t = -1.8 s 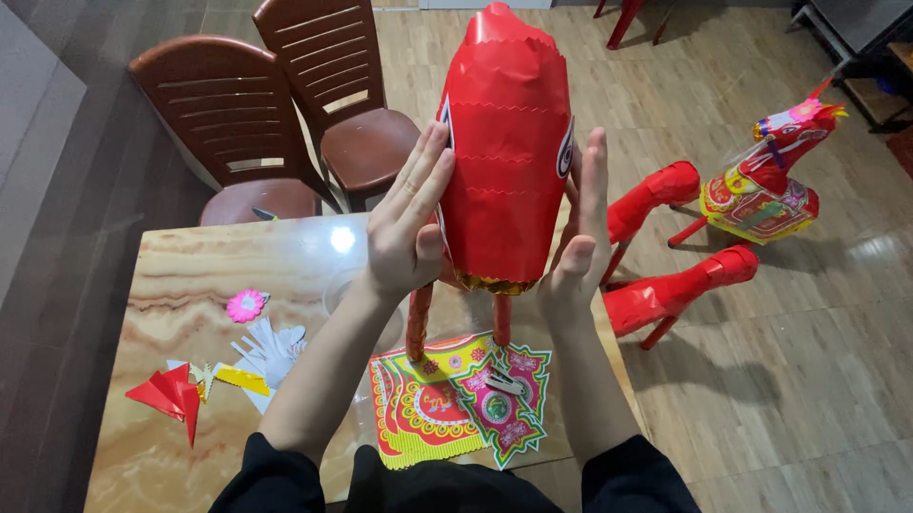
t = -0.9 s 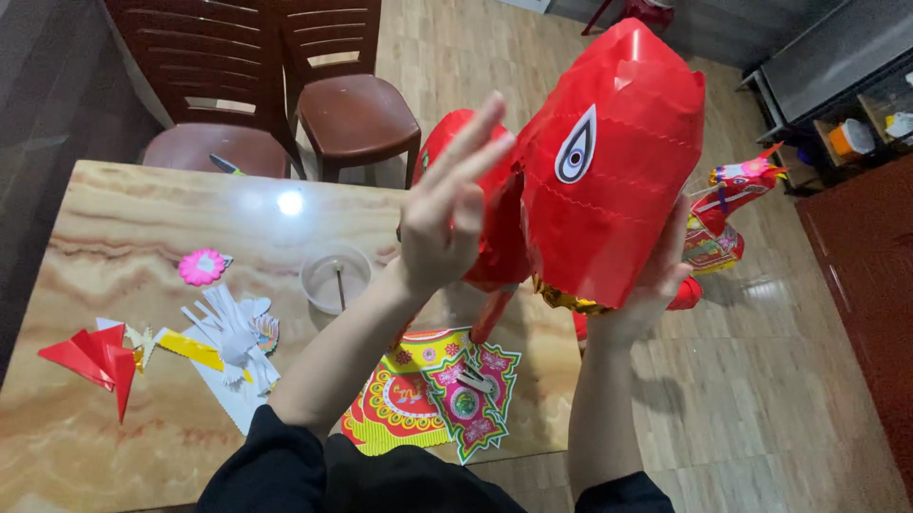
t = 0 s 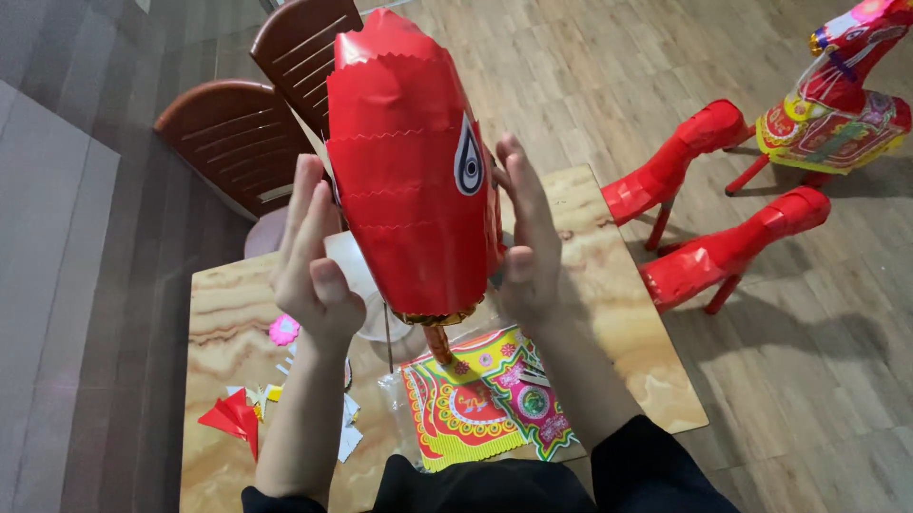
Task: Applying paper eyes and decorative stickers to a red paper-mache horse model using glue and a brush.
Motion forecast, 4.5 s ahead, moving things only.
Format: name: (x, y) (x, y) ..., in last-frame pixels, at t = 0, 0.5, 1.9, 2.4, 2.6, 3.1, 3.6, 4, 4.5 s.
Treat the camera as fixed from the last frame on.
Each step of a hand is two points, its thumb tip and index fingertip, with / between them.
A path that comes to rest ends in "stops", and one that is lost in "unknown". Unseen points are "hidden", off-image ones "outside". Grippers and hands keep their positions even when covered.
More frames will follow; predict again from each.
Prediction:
large red paper horse: (417, 207) (484, 203) (498, 204) (486, 197) (488, 200) (487, 192) (493, 191) stops
left hand: (316, 262)/(320, 182) (361, 265)/(343, 187) (326, 234)/(339, 192) (352, 252)/(367, 180) (353, 250)/(374, 182) (340, 277)/(327, 194) (335, 251)/(354, 174) (361, 238)/(395, 176) (350, 242)/(366, 168)
right hand: (524, 253)/(513, 155) (541, 255)/(529, 145) (545, 214)/(554, 143) (517, 254)/(532, 150) (508, 265)/(545, 153) (529, 259)/(546, 151) (526, 251)/(517, 156) (527, 244)/(513, 151) (531, 246)/(530, 147)

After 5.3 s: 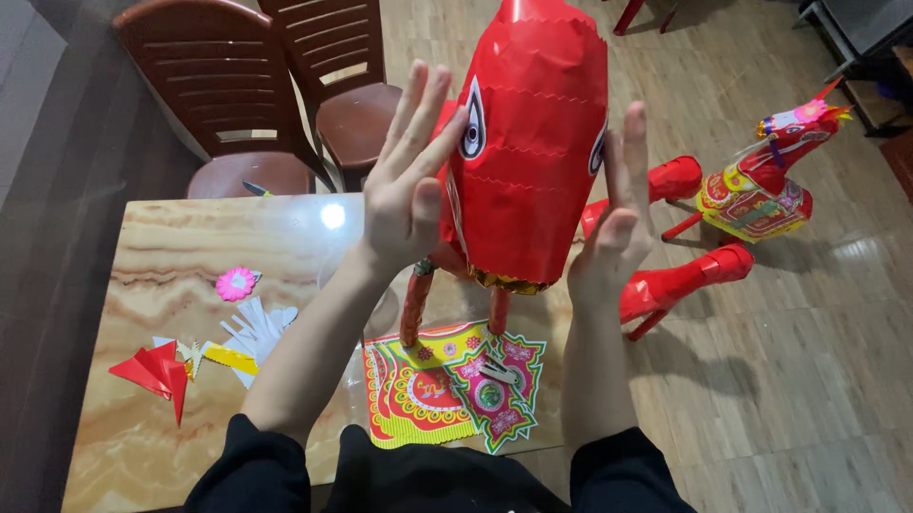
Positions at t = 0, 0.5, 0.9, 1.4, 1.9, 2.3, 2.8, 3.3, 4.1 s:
large red paper horse: (516, 182) (488, 193) stops
left hand: (431, 176)/(461, 104) (444, 208)/(452, 119) (287, 227)/(299, 229) (331, 440)/(339, 458) (338, 458)/(328, 476) (332, 469)/(327, 488) (354, 509)/(352, 504) (332, 496)/(339, 507) (231, 353)/(224, 358)
right hand: (634, 219)/(617, 130) (626, 243)/(642, 142) (629, 236)/(649, 223) (509, 439)/(504, 443) (455, 443)/(459, 460) (466, 425)/(464, 447) (459, 437)/(467, 442) (475, 434)/(479, 446) (459, 410)/(459, 417)

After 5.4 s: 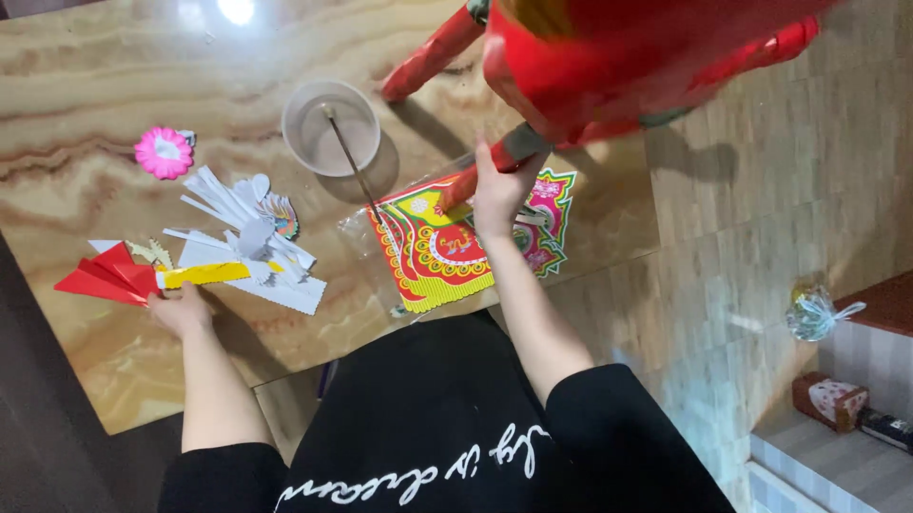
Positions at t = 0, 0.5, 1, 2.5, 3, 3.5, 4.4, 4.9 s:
large red paper horse: (599, 71) (596, 28) stops
long wooden glue brush: (352, 162) (352, 162) (352, 162) (378, 204) (389, 215) (407, 240) (376, 209) (364, 208)
yellow-gold foil strip: (208, 274) (226, 284) (232, 282) (218, 310) stops
left hand: (185, 274)/(150, 281) (186, 275)/(150, 286) (194, 286)/(176, 288) (244, 362)/(226, 364) (275, 344)/(234, 345) (273, 338)/(246, 336) (302, 330)/(262, 322) (309, 333)/(270, 329)
right hand: (482, 137)/(532, 123) (448, 201)/(494, 161) (458, 276)/(464, 252) (405, 212)/(402, 205) (414, 229)/(406, 218) (421, 247)/(415, 235) (410, 246)/(405, 223) (417, 248)/(405, 235)

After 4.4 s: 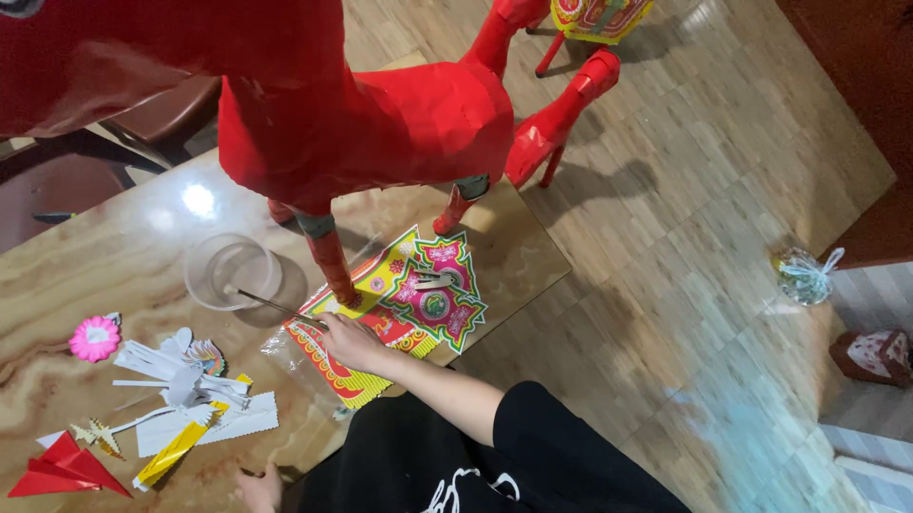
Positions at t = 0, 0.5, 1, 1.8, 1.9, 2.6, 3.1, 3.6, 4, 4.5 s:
large red paper horse: (328, 121) (328, 121) (328, 121) (328, 121) (328, 109) (339, 115) (323, 95) (327, 92) (337, 90) (343, 93)
long wooden glue brush: (285, 311) (265, 312) (388, 200) outside outside outside outside (425, 30) (441, 60) (469, 15)
left hand: (273, 454)/(233, 459) (281, 455)/(243, 464) (269, 433)/(273, 428) (307, 208)/(187, 121) (321, 200)/(190, 96) (345, 195)/(256, 123) (330, 183)/(256, 133) (331, 177)/(252, 128) (333, 173)/(247, 114) (335, 174)/(245, 114)
right hand: (326, 333)/(319, 315) (322, 331)/(315, 324) (459, 245)/(450, 225) outside outside outside outside (489, 15)/outside (494, 42)/(476, 28) (506, 16)/outside

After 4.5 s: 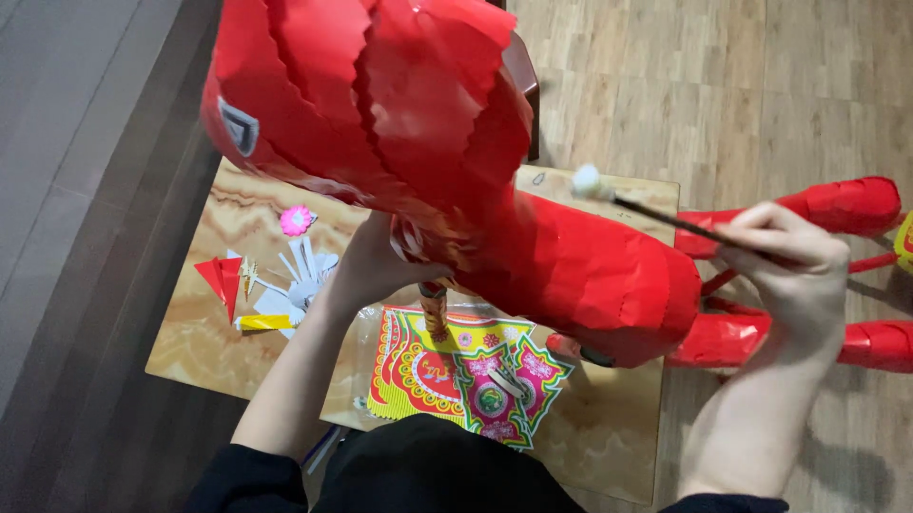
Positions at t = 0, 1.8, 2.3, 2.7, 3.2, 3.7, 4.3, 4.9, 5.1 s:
large red paper horse: (485, 228) (491, 225) (435, 201) (452, 198) (459, 209) (461, 207) (464, 230) (478, 241) (476, 238)
long wooden glue brush: (678, 224) hidden hidden hidden (594, 205) (611, 223) (642, 216) (593, 188) (569, 205)
left hand: (442, 273)/(417, 189) (406, 261)/(393, 164) (290, 182)/(281, 72) (335, 204)/(304, 99) (336, 217)/(309, 121) (322, 193)/(292, 103) (255, 148)/(301, 69) (222, 124)/(271, 60) (212, 112)/(263, 63)

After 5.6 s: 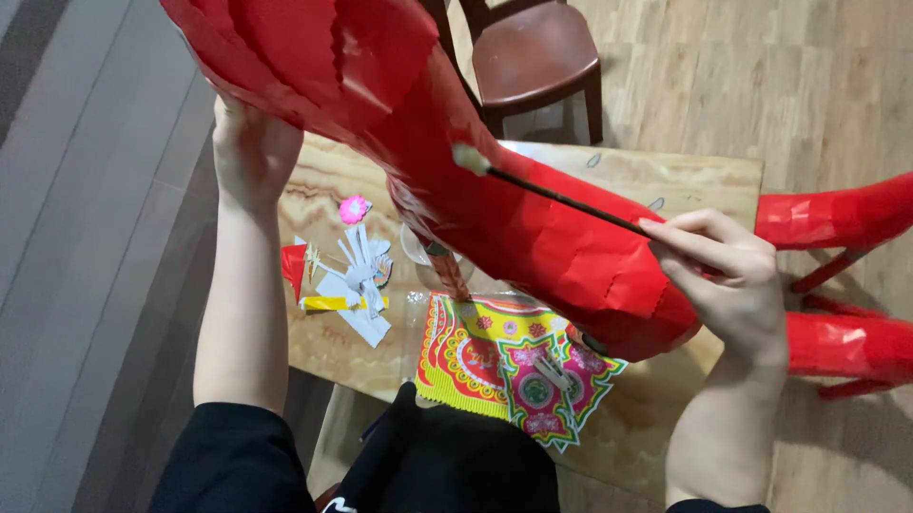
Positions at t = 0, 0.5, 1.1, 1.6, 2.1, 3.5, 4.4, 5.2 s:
large red paper horse: (464, 185) (474, 185) (476, 189) (477, 192) (476, 198) (472, 206) stops
long wooden glue brush: (578, 205) (598, 199) (587, 186) (633, 162) (600, 206) (379, 231) stops
yellow-gold foil strip: (330, 302) (330, 302) (330, 302) (330, 302) (330, 302) (358, 298) (305, 290) (318, 309)
left hand: (221, 90)/(251, 37) (227, 97)/(254, 47) (232, 108)/(259, 66) (232, 108)/(259, 73) (220, 114)/(252, 73) (332, 291)/(335, 302) (302, 283)/(303, 279) (297, 312)/(302, 309)
right hand: (663, 251)/(653, 219) (680, 253)/(671, 226) (685, 224)/(675, 196) (742, 208)/(735, 182) (709, 243)/(698, 214) (429, 279)/(441, 270) (306, 287)/(312, 272) (329, 295)/(334, 296)

